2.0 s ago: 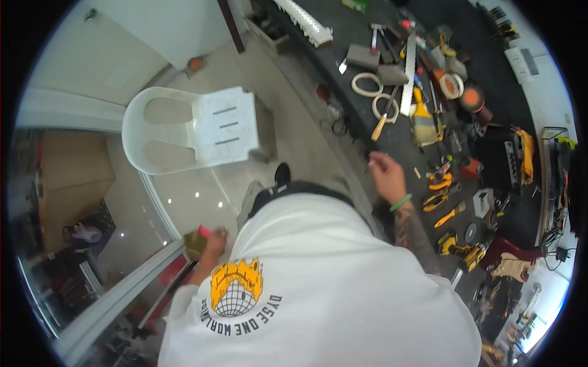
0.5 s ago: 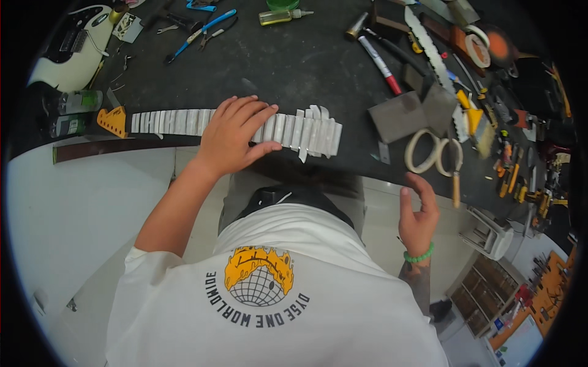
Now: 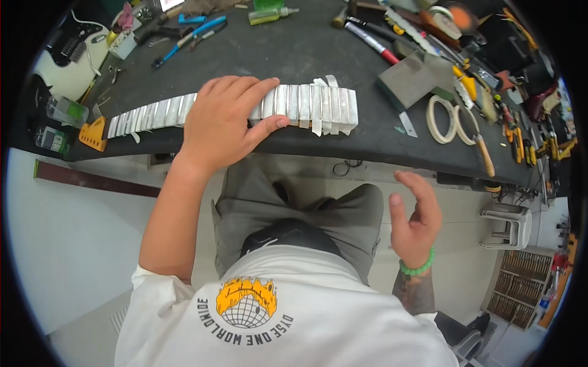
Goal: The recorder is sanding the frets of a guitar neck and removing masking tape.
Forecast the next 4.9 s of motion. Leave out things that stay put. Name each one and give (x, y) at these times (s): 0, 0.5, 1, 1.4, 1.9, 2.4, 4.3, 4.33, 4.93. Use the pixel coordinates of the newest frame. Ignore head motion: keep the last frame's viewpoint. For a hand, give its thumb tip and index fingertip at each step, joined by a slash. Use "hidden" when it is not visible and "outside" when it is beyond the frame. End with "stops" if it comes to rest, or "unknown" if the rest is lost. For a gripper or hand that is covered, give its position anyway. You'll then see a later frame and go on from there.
strip of white masking tape: (316, 107) (316, 107) (316, 107) (316, 107) (317, 110) (317, 110) (323, 67) (322, 63) (329, 51)
left hand: (284, 116)/(275, 76) (281, 115)/(273, 77) (286, 126)/(276, 82) (278, 113)/(280, 69) (314, 73)/(313, 71) (316, 78)/(310, 79) (286, 72)/(305, 48) (290, 66)/(305, 46) (336, 25)/(330, 47)
right hand: (397, 189)/(404, 171) (375, 221)/(382, 205) (346, 191)/(347, 172) (342, 168)/(341, 157) (320, 138)/(312, 148) (316, 136)/(307, 145) (341, 36)/(329, 39) (342, 33)/(331, 36) (349, 32)/(329, 38)

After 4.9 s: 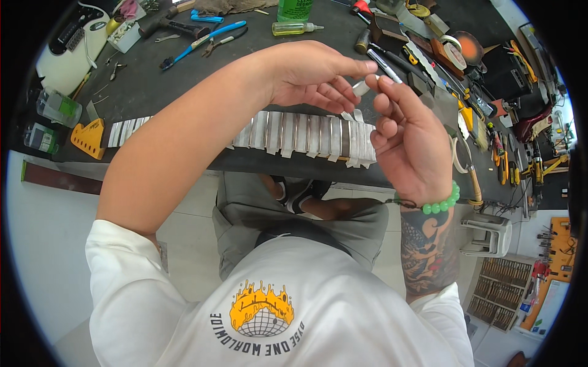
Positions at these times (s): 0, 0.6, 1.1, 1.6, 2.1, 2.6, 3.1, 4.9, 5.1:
strip of white masking tape: (362, 87) (342, 132) (346, 138) (369, 130) (354, 149) (344, 142) stops
left hand: (373, 63)/(356, 78) (344, 108)/(356, 86) (360, 114)/(361, 82) (377, 91)/(365, 74) (339, 170)/(318, 153) (338, 165)/(315, 166) (338, 170)/(317, 166) unknown
right hand: (391, 79)/(371, 80) (345, 156)/(327, 162) (338, 163)/(327, 172) (371, 155)/(361, 160) (369, 129)/(371, 121) (346, 119)/(349, 118) stops

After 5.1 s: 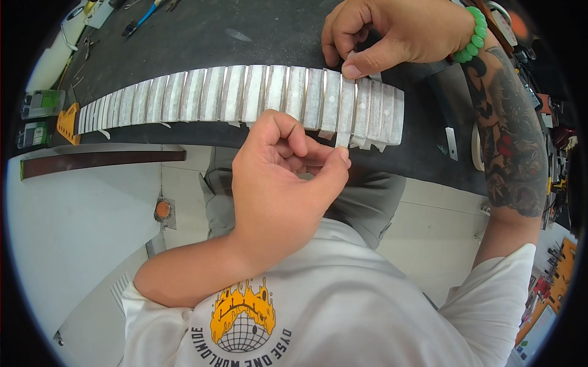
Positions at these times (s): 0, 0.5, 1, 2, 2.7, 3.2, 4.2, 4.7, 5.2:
blue-sided sanding block: (457, 84) (457, 84) (457, 84) (457, 84) (466, 91) (434, 84) (417, 93) (409, 68) (406, 64)
left hand: (340, 151)/(301, 145) (337, 146)/(300, 146) (336, 143)/(302, 144) (338, 109)/(342, 46) (332, 125)/(340, 70) (307, 151)/(304, 43) (339, 134)/(314, 57) (327, 127)/(305, 56) (331, 133)/(309, 58)
right hand: (351, 77)/(356, 73) (350, 71)/(356, 75) (349, 71)/(354, 72) (413, 37)/(421, 31) (454, 104)/(457, 43) (415, 138)/(434, 15) (394, 141)/(402, 55) (382, 128)/(386, 56) (385, 121)/(387, 60)

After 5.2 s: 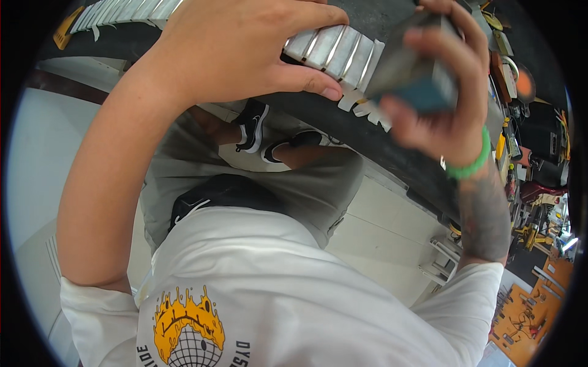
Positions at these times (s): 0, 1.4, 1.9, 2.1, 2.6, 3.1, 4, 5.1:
blue-sided sanding block: (413, 64) (466, 68) (430, 99) (430, 99) hidden hidden hidden hidden
green-sided sanding block: hidden hidden (483, 116) (480, 113) (401, 46) (374, 66) (382, 21) (367, 83)
left hand: (331, 90)/(335, 21) (332, 94)/(336, 22) (290, 85)/(311, 4) (281, 82)/(302, 2) (283, 77)/(305, 6) (298, 78)/(305, 10) (293, 75)/(301, 7) (294, 80)/(301, 10)
right hand: (384, 98)/(409, 38) (460, 90)/(489, 33) (490, 109)/(506, 97) (472, 118)/(489, 83) (383, 93)/outside (365, 58)/outside (341, 94)/outside (347, 108)/(379, 9)

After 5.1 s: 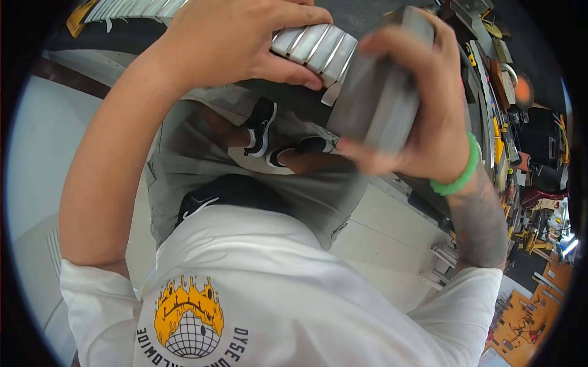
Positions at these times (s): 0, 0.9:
green-sided sanding block: (381, 87) (432, 53)
left hand: (313, 83)/(320, 19) (332, 97)/(350, 16)
right hand: (362, 109)/(393, 22) (393, 55)/outside

